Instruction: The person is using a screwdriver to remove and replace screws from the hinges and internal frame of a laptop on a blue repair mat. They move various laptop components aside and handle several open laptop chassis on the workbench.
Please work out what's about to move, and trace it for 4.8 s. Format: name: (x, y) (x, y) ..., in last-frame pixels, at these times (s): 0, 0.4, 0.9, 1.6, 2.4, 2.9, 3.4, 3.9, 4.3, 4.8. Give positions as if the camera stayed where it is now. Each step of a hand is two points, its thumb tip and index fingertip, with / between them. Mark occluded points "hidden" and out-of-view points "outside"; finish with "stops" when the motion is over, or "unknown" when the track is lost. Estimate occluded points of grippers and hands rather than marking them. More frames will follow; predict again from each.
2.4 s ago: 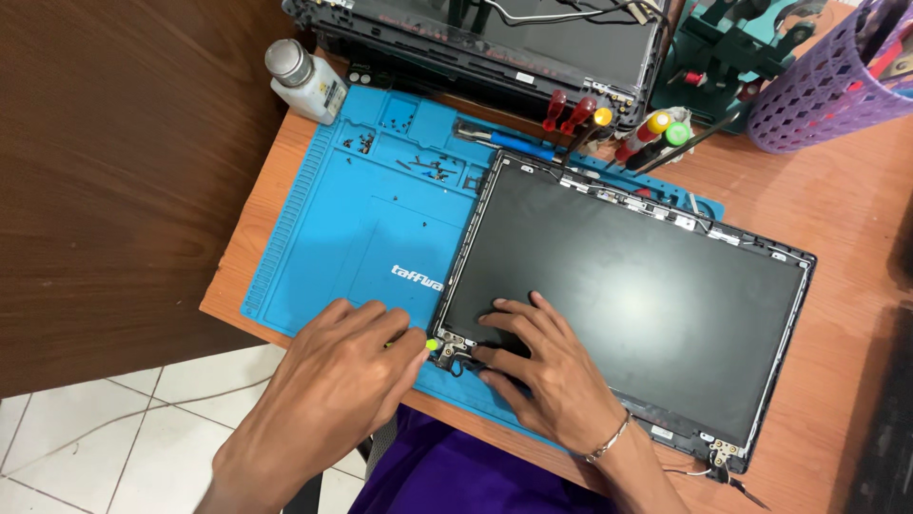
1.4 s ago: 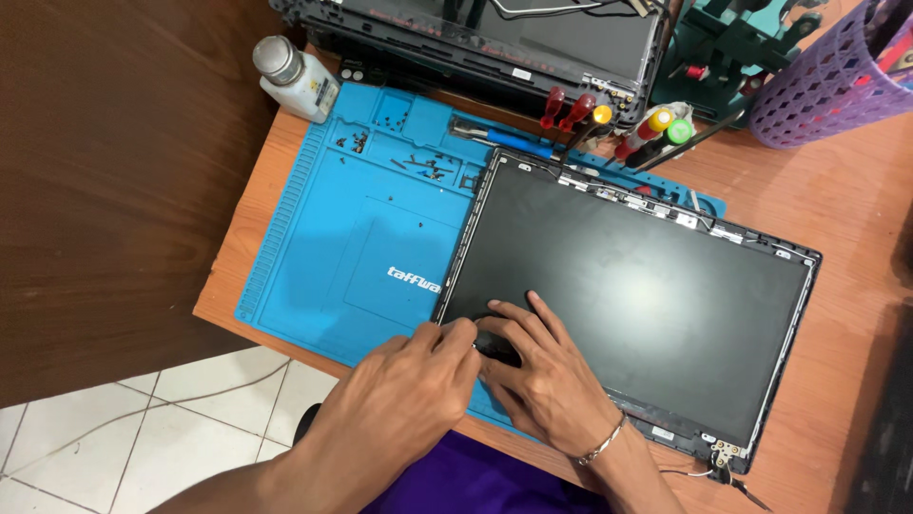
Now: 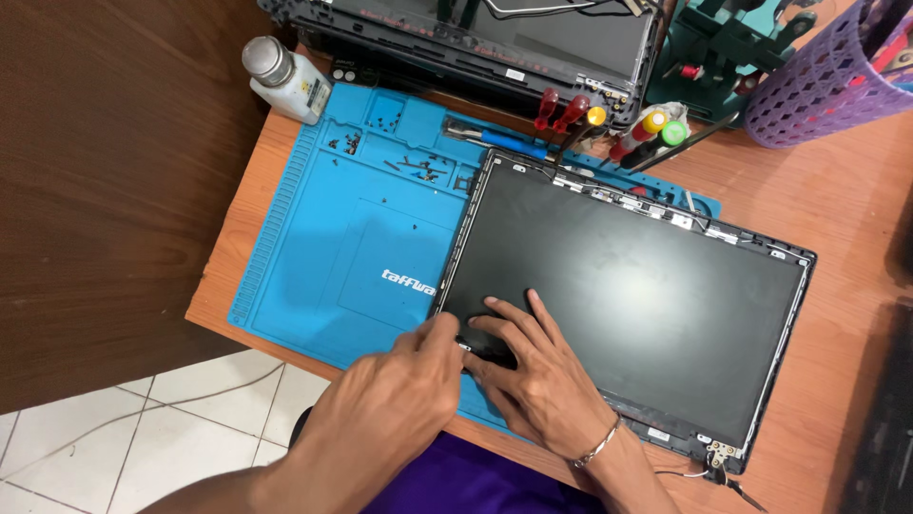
lime-green screwdriver: hidden hidden hidden hidden hidden (306, 269) (266, 190) (278, 174) (276, 177) (282, 195)
left hand: (418, 360)/(405, 366) (424, 366)/(410, 377) (428, 370)/(423, 370) (410, 361)/(406, 364) (400, 363)/(422, 335) (300, 271)/(299, 269) (256, 196)/(259, 191) (272, 178)/(271, 176) (262, 179)/(265, 179) (268, 194)/(270, 199)
right hand: (484, 385)/(465, 364) (484, 389)/(470, 369) (487, 390)/(480, 377) (485, 387)/(466, 365) (482, 381)/(461, 365) (467, 341)/(451, 320) (382, 194)/(373, 155) (376, 179)/(371, 155) (366, 171)/(366, 152) (352, 189)/(351, 179)

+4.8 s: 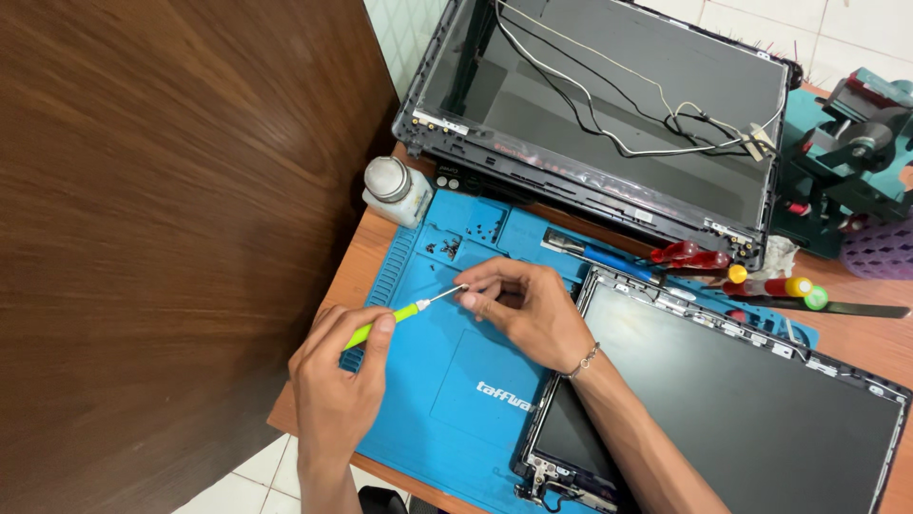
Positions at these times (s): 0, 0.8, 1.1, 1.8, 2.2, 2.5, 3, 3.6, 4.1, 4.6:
lime-green screwdriver: (401, 314) (382, 325) (383, 328) (466, 409) (507, 430) (523, 435) (570, 456) (577, 454) (577, 385) (572, 373)
laptop screen assembly with hinges: (716, 424) (716, 424) (716, 424) (716, 424) (716, 424) (716, 424) (716, 424) (716, 424) (703, 441) (696, 438)
tiny black screw: hidden hidden hidden (530, 373) (566, 391) (576, 396) (618, 428) (641, 444) (646, 371) (638, 356)
left hand: (390, 317)/(386, 315) (370, 329)/(367, 327) (369, 334)/(366, 333) (449, 413)/(444, 404) (493, 434)/(484, 426) (508, 440)/(500, 431) (555, 471)/(548, 452) (555, 469)/(545, 450) (565, 386)/(566, 379) (564, 374)/(562, 370)
right hand: (462, 303)/(458, 288) (465, 298)/(453, 284) (477, 300)/(467, 287) (544, 386)/(534, 365) (574, 402)/(564, 378) (586, 408)/(576, 383) (617, 426)/(609, 403) (650, 447)/(651, 402) (883, 488)/outside (881, 470)/outside

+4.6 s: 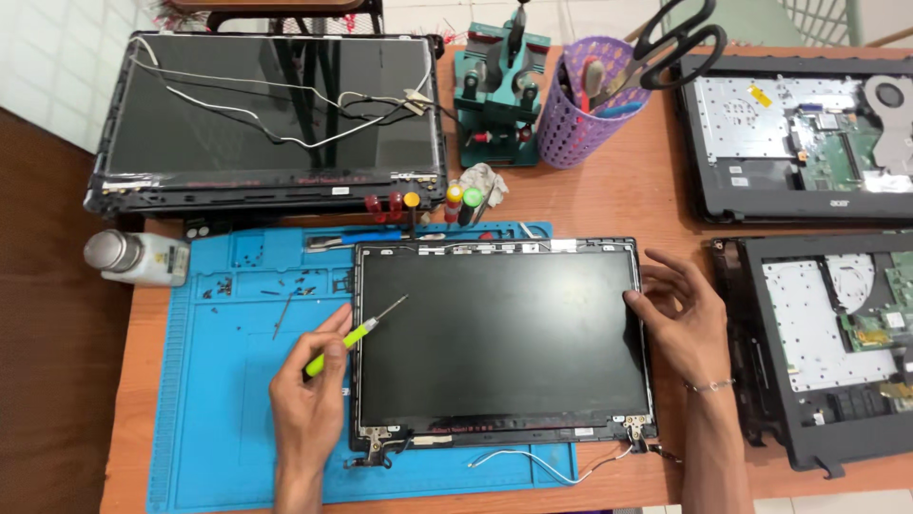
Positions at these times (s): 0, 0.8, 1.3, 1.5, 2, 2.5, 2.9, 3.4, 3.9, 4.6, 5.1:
lime-green screwdriver: (355, 336) (359, 329) (365, 335) (373, 334) (383, 351) (346, 448) (345, 467) (347, 469) (351, 472) (367, 457) (365, 459)
tiny black screw: (407, 297) (411, 294) (418, 303) (426, 309) (443, 333) hidden hidden hidden hidden hidden hidden
left hand: (340, 340)/(351, 338) (342, 330)/(349, 331) (348, 332)/(354, 332) (355, 331)/(359, 332) (372, 348)/(371, 346) (333, 456)/(319, 454) (335, 478)/(318, 486) (347, 468)/(334, 472) (341, 491)/(325, 497) (357, 472)/(336, 484) (361, 481)/(345, 476)
right hand: (628, 296)/(648, 253) (626, 278)/(645, 255) (560, 295)/(564, 259) (558, 298)/(556, 269) (552, 315)/(544, 279) (494, 430)/(476, 378) (413, 463)/(394, 446) (408, 463)/(398, 454) (399, 450)/(391, 427) (414, 432)/(409, 419) (410, 451)/(404, 406)

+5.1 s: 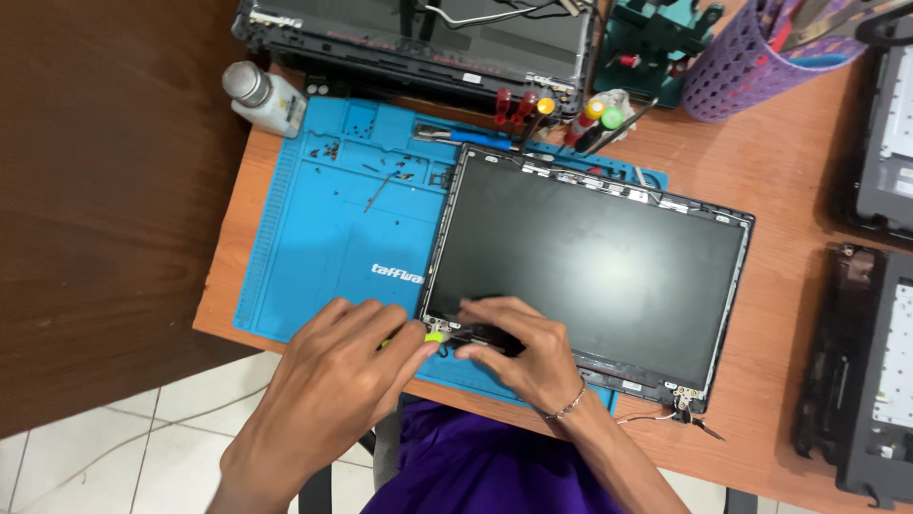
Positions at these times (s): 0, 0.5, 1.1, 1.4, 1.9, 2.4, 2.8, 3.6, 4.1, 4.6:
lime-green screwdriver: (432, 337) (421, 337) (409, 338) (429, 339) hidden hidden hidden hidden hidden hidden
left hand: (424, 355)/(410, 345) (382, 358)/(402, 343) (393, 359)/(418, 334) (402, 367)/(433, 332) (394, 356)/(401, 346) (386, 364)/(396, 351) (396, 355)/(408, 342) (400, 355)/(403, 343) (406, 361)/(416, 340) (411, 359)/(425, 341)
right hand: (463, 351)/(469, 309) (456, 353)/(450, 329) (457, 351)/(452, 329) (461, 352)/(457, 332) (459, 353)/(452, 332) (460, 354)/(449, 330) (461, 354)/(450, 332) (460, 353)/(452, 334) (462, 353)/(455, 339) (462, 354)/(458, 341)

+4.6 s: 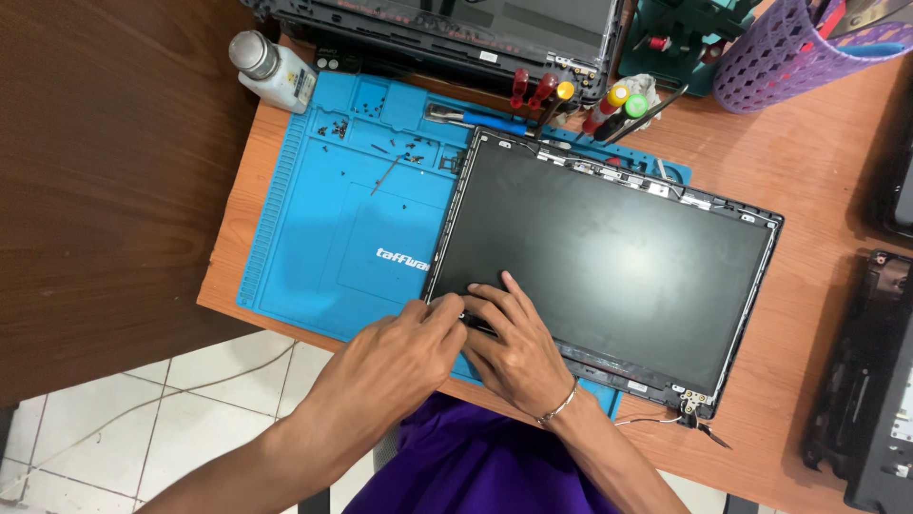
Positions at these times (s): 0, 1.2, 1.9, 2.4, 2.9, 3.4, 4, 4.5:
left hand: (411, 349)/(426, 332) (400, 350)/(415, 337) (389, 347)/(403, 338) (394, 346)/(399, 337) (411, 334)/(406, 342) (413, 344)/(418, 335) (395, 355)/(418, 331) (389, 348)/(401, 340)

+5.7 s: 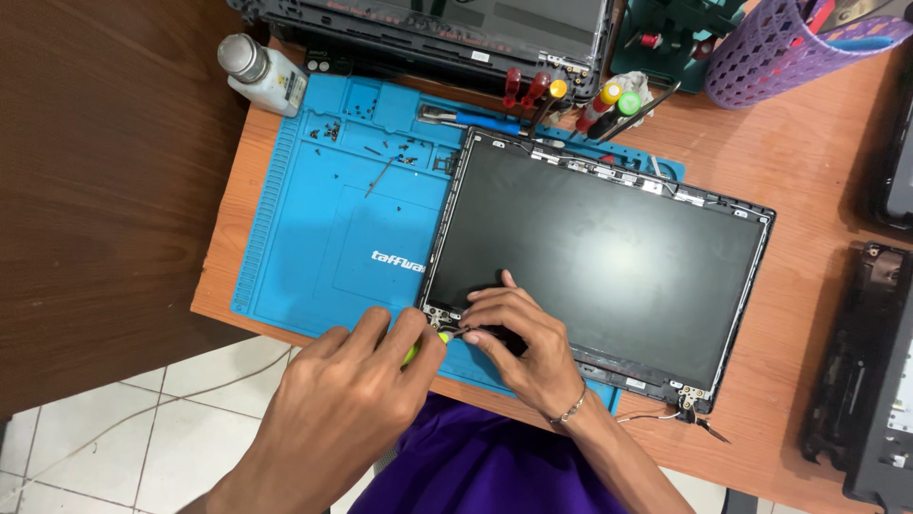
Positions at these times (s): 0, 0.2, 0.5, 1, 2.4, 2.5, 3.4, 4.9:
lime-green screwdriver: (439, 338) (441, 338) (426, 339) (410, 334) hidden hidden hidden hidden
left hand: (393, 362)/(407, 344) (396, 366)/(411, 344) (383, 366)/(398, 349) (376, 357)/(399, 333) (388, 356)/(403, 336) (386, 356)/(403, 335) (385, 357)/(402, 338) (397, 358)/(427, 330)

